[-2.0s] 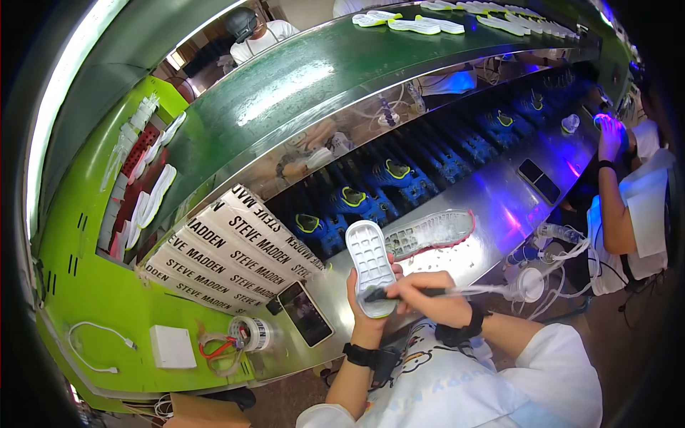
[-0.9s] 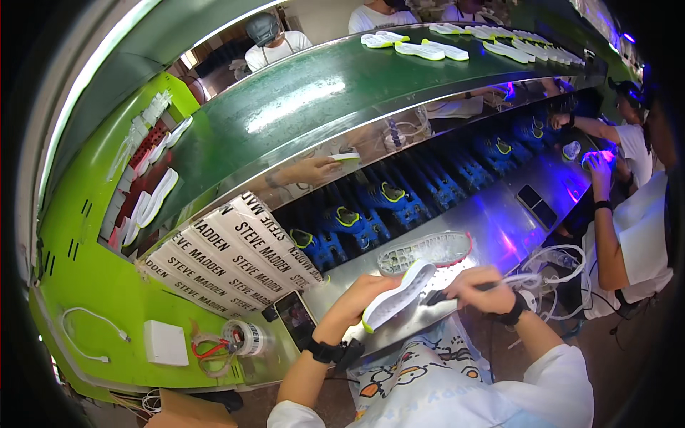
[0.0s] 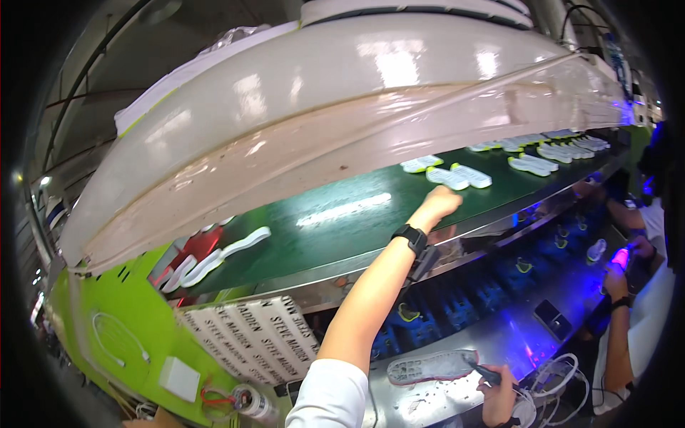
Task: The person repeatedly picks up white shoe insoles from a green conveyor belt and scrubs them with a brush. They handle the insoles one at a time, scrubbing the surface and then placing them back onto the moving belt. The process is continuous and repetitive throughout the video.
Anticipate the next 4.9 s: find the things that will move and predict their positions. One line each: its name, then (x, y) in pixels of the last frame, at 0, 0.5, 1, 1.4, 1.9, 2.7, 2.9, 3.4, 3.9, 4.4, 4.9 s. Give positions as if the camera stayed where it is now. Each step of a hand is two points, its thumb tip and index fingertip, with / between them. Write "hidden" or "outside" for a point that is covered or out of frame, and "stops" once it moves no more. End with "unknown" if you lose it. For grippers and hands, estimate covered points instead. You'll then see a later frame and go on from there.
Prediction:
black brush with feed tube: (484, 372) (480, 369) (471, 368) (489, 367) (486, 362) (481, 356) (444, 383) (418, 405) (452, 415) (431, 397) (438, 401)
white insole with lime heel: (246, 242) (246, 246) (252, 261) (250, 271) stops
white insole with lime heel: (446, 179) (446, 179) (446, 179) (446, 179) (446, 177) (382, 361) (420, 391) (395, 377) (411, 413) (407, 379) (419, 374)
left hand: (455, 199)/(450, 201) (234, 249)/(224, 247) (252, 275)/(231, 252) (286, 214)/(270, 212) (447, 188)/(452, 176) (363, 349)/(381, 345) (401, 388)/(425, 385) (376, 378)/(404, 374) (421, 385)/(433, 397) (392, 380)/(416, 368) (405, 369)/(430, 370)
right hand: (507, 366)/(488, 370) (498, 362)/(483, 365) (497, 362)/(482, 364) (512, 363)/(498, 365) (505, 359)/(495, 360) (485, 363)/(482, 354) (440, 387)/(441, 376) (417, 415)/(408, 406) (452, 423)/(439, 421) (427, 401)/(423, 391) (435, 406)/(427, 407)

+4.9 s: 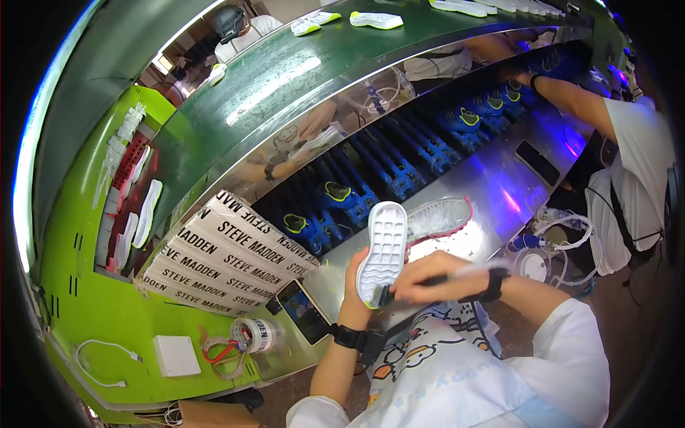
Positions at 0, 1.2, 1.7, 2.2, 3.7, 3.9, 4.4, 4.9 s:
black brush with feed tube: (412, 286) (472, 217) (491, 212) (494, 181) (447, 298) (481, 261) (439, 263) (455, 288)
white insole with lime heel: (382, 253) (145, 201) stops
white insole with lime heel: (376, 20) (376, 20) (374, 37) (281, 156) (410, 292) (410, 274) (387, 254) (421, 251)
left hand: (365, 250)/(394, 244) (332, 30)/(346, 31) (370, 29)/(360, 31) (264, 145)/(288, 136) (426, 268)/(434, 279) (380, 242)/(415, 248) (374, 257)/(395, 236) (408, 241)/(433, 239)
right hand: (410, 293)/(402, 295) (494, 203)/(478, 211) (503, 214)/(493, 208) (494, 186)/(482, 174) (456, 311)/(442, 313) (479, 277)/(466, 269) (435, 271)/(426, 261) (454, 295)/(446, 298)

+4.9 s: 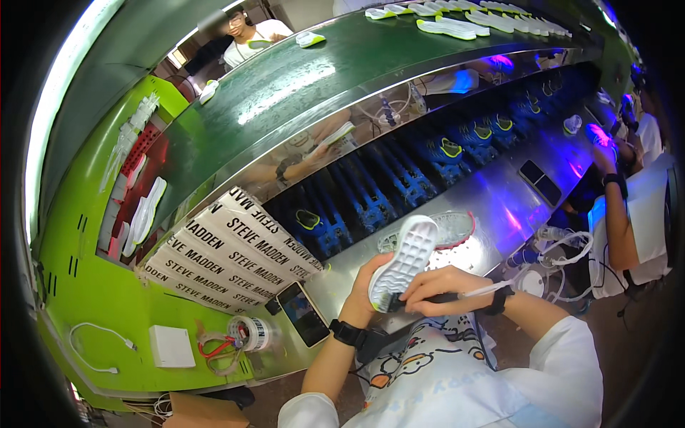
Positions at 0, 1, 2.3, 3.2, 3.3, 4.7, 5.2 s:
black brush with feed tube: (423, 300) (479, 235) (477, 248) (494, 225) (496, 226) (452, 302) (441, 273)
white insole with lime heel: (404, 262) (245, 157) (181, 154) stops
white insole with lime heel: (445, 29) (445, 29) (445, 29) (425, 26) (427, 24) (420, 296) (411, 262)
left hand: (388, 253)/(412, 252) (251, 158)/(282, 134) unknown
right hand: (421, 306)/(414, 307) (512, 222)/(489, 235) (504, 241)/(482, 246) (498, 231)/(487, 224) (497, 232)/(490, 222) (462, 311)/(448, 312) (442, 285)/(435, 272)

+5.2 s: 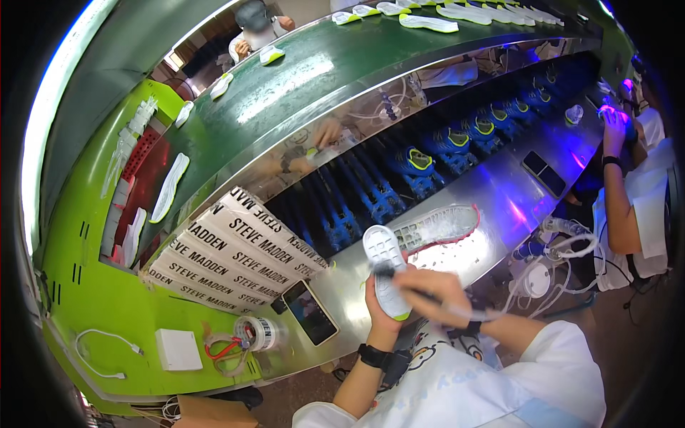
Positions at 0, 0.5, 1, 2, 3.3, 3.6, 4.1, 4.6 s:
black brush with feed tube: (409, 286) (437, 299) (463, 298) (503, 241) (423, 311) (437, 295) (454, 272) (422, 291)
white insole with lime heel: (386, 272) (386, 268) (419, 279) (357, 45) stops
white insole with lime heel: (428, 24) (428, 24) (428, 24) (415, 24) (396, 263) (424, 271) (417, 257) (406, 251)
left hand: (370, 274)/(392, 253) (366, 262)/(400, 250) (421, 261)/(431, 262) (437, 36)/(429, 27) (375, 269)/(404, 256) (403, 256)/(425, 257) (391, 253)/(417, 238) (385, 255)/(409, 233)
right hand: (410, 298)/(403, 285) (422, 306)/(415, 309) (448, 309)/(438, 309) (515, 242)/(505, 232) (429, 309)/(420, 301) (442, 312)/(429, 309) (460, 288)/(448, 277) (428, 290)/(421, 278)

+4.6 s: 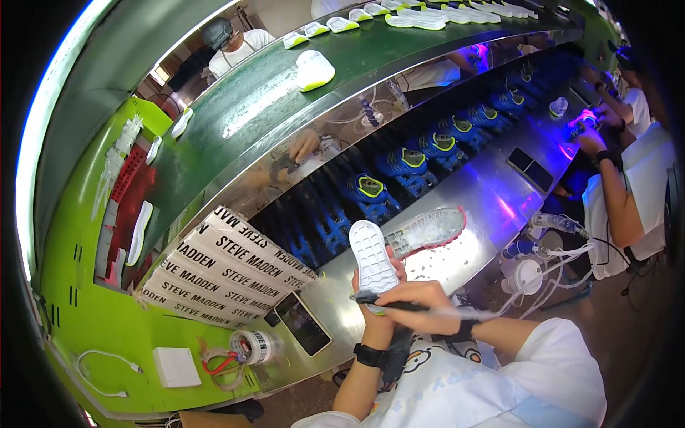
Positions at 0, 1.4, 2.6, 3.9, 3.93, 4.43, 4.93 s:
black brush with feed tube: (390, 303) (504, 236) (485, 228) (460, 231) (465, 229) (463, 224) (441, 267)
white insole with lime heel: (374, 265) (390, 166) (262, 96) stops
white insole with lime heel: (414, 21) (414, 21) (414, 21) (378, 28) (388, 28) (373, 47) (403, 266)
left hand: (356, 269)/(378, 247) (375, 146)/(413, 135) (274, 184)/(279, 162) (394, 41)/(397, 31) (396, 40)/(398, 28) (365, 39)/(361, 42) (385, 276)/(397, 263)
right hand: (396, 301)/(388, 291) (513, 230)/(496, 236) (510, 220)/(492, 221) (490, 225)/(479, 226) (488, 224)/(477, 225) (478, 228)/(473, 219) (435, 275)/(428, 264)

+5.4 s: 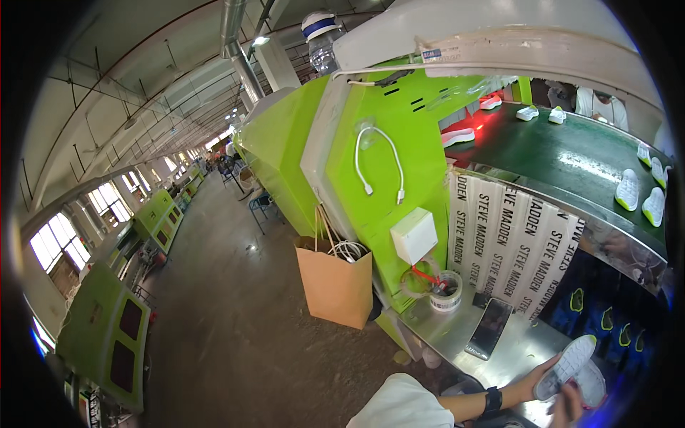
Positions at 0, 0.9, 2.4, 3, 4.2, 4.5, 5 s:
black brush with feed tube: (570, 392) (562, 413) (562, 393) (574, 413) (607, 408) hidden (593, 421)
white insole with lime heel: (565, 367) (551, 398) (565, 358) (566, 390) (644, 203) stops
left hand: (559, 354)/(572, 364) (570, 386)/(569, 397) (565, 344)/(579, 356) (583, 380)/(579, 390) unknown
right hand: (563, 396)/(564, 387) (555, 420)/(555, 412) (564, 395)/(557, 394) (570, 413)/(566, 412) unknown

